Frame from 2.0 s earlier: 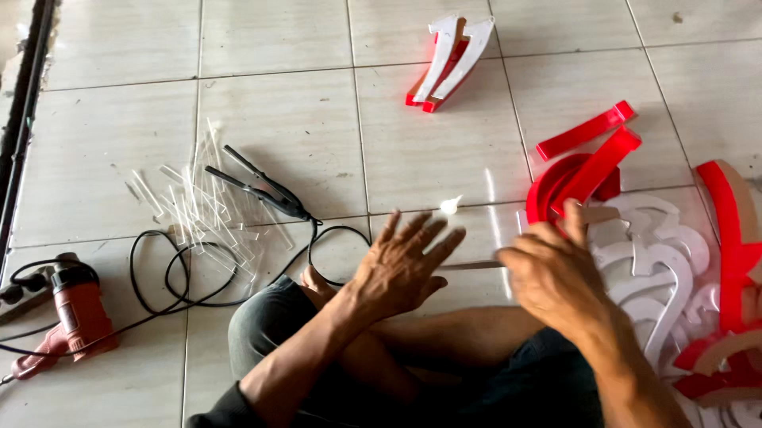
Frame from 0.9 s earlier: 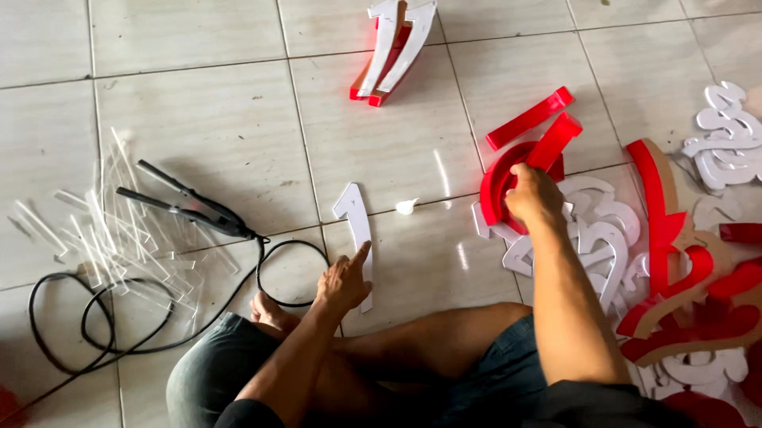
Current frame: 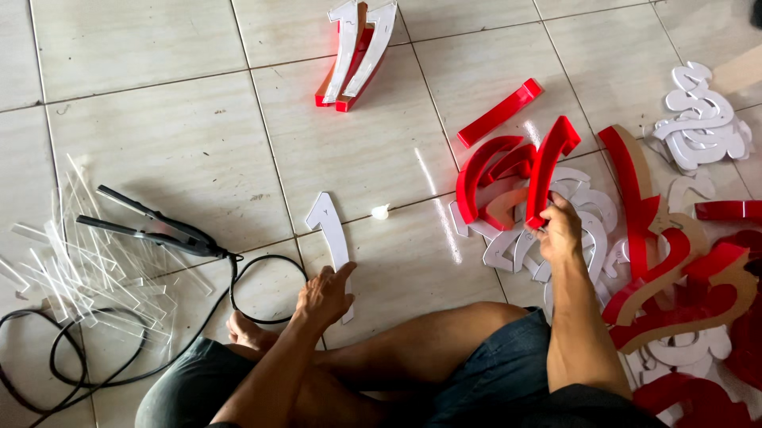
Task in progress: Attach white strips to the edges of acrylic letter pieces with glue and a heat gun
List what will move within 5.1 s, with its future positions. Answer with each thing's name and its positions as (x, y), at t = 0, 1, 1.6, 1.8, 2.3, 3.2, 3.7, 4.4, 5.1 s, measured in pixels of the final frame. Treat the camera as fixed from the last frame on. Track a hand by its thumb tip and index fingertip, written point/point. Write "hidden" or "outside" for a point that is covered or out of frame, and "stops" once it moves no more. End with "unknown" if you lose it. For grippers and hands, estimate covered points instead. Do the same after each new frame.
flat white letter piece: (336, 244) (312, 248) (314, 246) (314, 247) (279, 255) (404, 275) (407, 287) (383, 302) (383, 302)
red hooked acrylic letter shell: (547, 169) (493, 151) (482, 152) (482, 123) (293, 243) (298, 247) (319, 258) (247, 249) (232, 260)
left hand: (351, 297)/(354, 268) (349, 294)/(342, 265) (351, 296)/(341, 269) (347, 293)/(340, 272) (272, 235)/(284, 231) (309, 239)/(290, 230) (329, 259)/(304, 251) (61, 372)/(43, 361) outside
right hand: (543, 211)/(548, 190) (504, 202)/(523, 191) (498, 203)/(512, 186) (487, 178)/(494, 173) (343, 268)/(330, 255) (443, 278)/(445, 275) (416, 269)/(415, 249) (273, 281)/(275, 243) (247, 286)/(258, 254)

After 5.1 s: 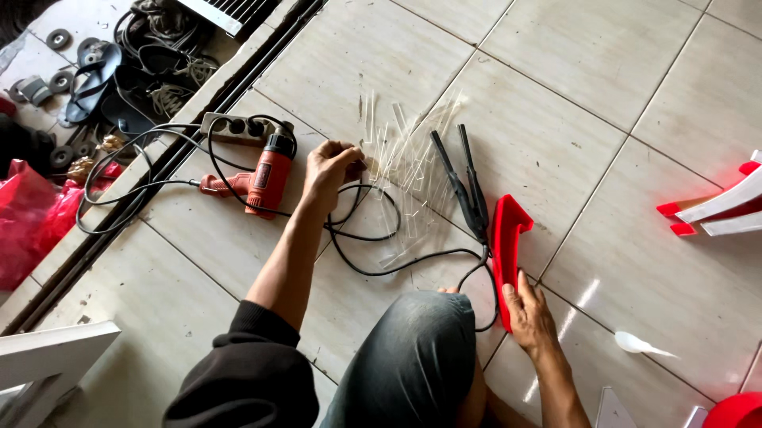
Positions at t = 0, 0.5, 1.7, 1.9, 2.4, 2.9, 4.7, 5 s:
thin clear strip: (368, 163) (507, 266) (578, 283) hidden hidden hidden hidden hidden
orange heat gun: (269, 178) (269, 178) (269, 178) (269, 178) (269, 178) (268, 174) hidden (515, 196)
left hand: (363, 154)/(356, 153) (476, 232)/(474, 210) (392, 273)/(391, 253) (349, 266)/(348, 246) (307, 244)/(303, 226) (253, 191)/(246, 172) unknown
right hand: (506, 289)/(519, 271) (544, 325)/(528, 308) (583, 338)/(573, 325) (590, 345)/(585, 327) (584, 331)/(596, 317) (578, 333)/(594, 315) (582, 331)/(594, 315) (589, 333)/(598, 312)

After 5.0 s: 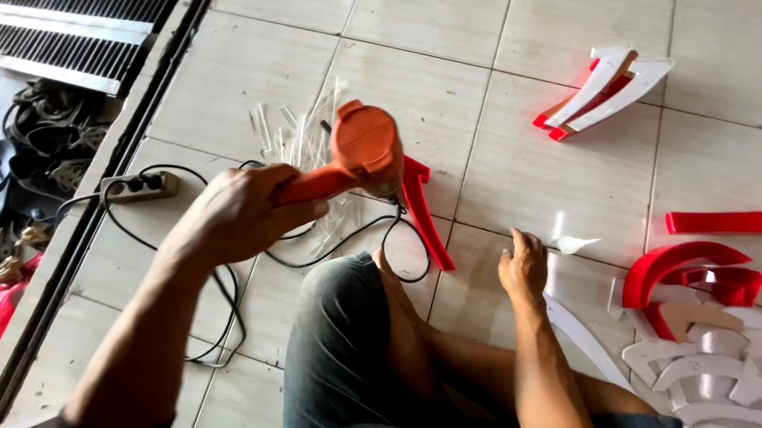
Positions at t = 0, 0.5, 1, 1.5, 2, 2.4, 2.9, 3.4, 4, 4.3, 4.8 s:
orange heat gun: (364, 149) (518, 179) (554, 227) (548, 231) (526, 198) (516, 183) (515, 190) (514, 189) (516, 188) (524, 194) (522, 191)
left hand: (319, 216)/(294, 216) (476, 211)/(460, 200) (509, 250)/(496, 231) (524, 244)/(511, 241) (516, 226)/(495, 237) (505, 204)/(486, 224) (505, 214)/(488, 231) (503, 216)/(483, 231) (508, 216)/(489, 230) stops
right hand: (508, 250)/(508, 230) (559, 244)/(567, 225) (526, 246)/(567, 214) (529, 250)/(570, 208) (591, 245)/(614, 207) (613, 234)/(616, 211) (603, 230)/(600, 212) (600, 231)/(595, 215) (603, 232)/(600, 215) (603, 231)/(599, 214) (539, 269)/(534, 270)

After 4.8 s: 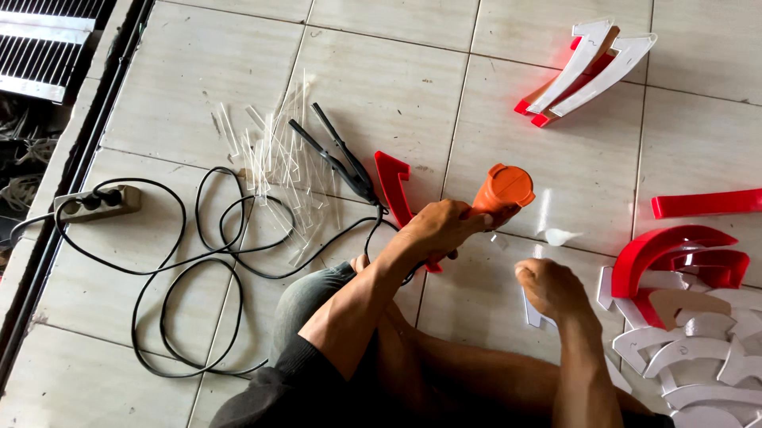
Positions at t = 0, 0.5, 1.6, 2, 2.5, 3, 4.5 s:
right hand: (524, 266)/(519, 266) (489, 301)/(499, 317) (487, 299)/(499, 314) (486, 299)/(501, 315) (487, 298)/(499, 312) stops

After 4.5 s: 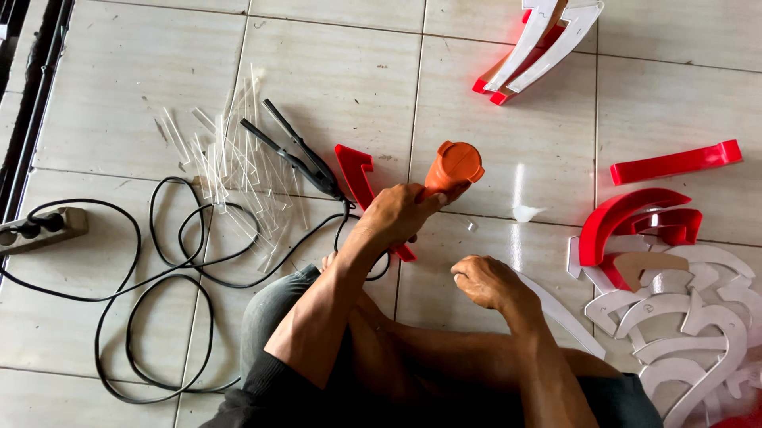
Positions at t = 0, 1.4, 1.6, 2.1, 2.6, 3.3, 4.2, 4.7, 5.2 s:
orange heat gun: (452, 169) (464, 175) (461, 173) (467, 179) (465, 177) (468, 178) (466, 177) (463, 179) (461, 182)
left hand: (442, 201)/(429, 213) (451, 206)/(439, 219) (451, 204)/(436, 219) (455, 209)/(440, 223) (450, 209)/(437, 223) (456, 209)/(442, 224) (455, 207)/(437, 222) (452, 207)/(437, 222) (446, 211)/(430, 227)
right hand: (460, 280)/(468, 290) (460, 279)/(468, 289) (453, 285)/(456, 290) (443, 298)/(440, 290) (444, 296)/(439, 288) (444, 294)/(438, 285) (444, 295)/(439, 287) (445, 296)/(438, 288) (439, 296)/(435, 290)

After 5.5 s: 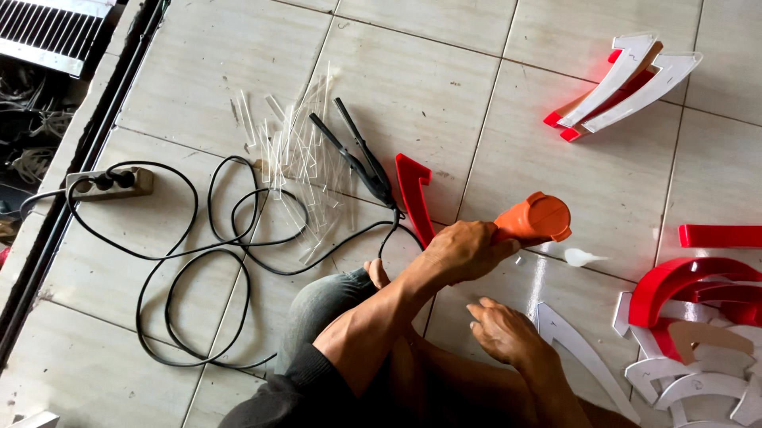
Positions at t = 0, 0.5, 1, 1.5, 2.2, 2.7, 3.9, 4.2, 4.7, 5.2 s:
red hooked acrylic letter shell: (416, 206) (416, 206) (416, 206) (416, 206) (416, 206) (416, 206) (433, 244) (427, 234) (440, 244) (440, 244)
orange heat gun: (532, 221) (531, 216) (532, 214) (535, 219) (525, 212) (529, 218) (504, 168) (451, 175) (213, 240) (228, 276)
left hand: (515, 240)/(487, 255) (515, 242)/(491, 254) (516, 241)/(492, 253) (516, 243)/(493, 254) (503, 234)/(477, 252) (514, 237)/(489, 250) (485, 226)/(469, 194) (426, 227)/(414, 193) (236, 276)/(199, 259) (246, 305)/(198, 287)
right hand: (476, 322)/(480, 327) (478, 327)/(479, 326) (481, 327)/(480, 326) (481, 326)/(481, 326) (481, 325)/(478, 321) (480, 325)/(479, 322) (445, 288)/(459, 255) (432, 271)/(451, 255) (508, 271)/(522, 263) (533, 270)/(536, 271)

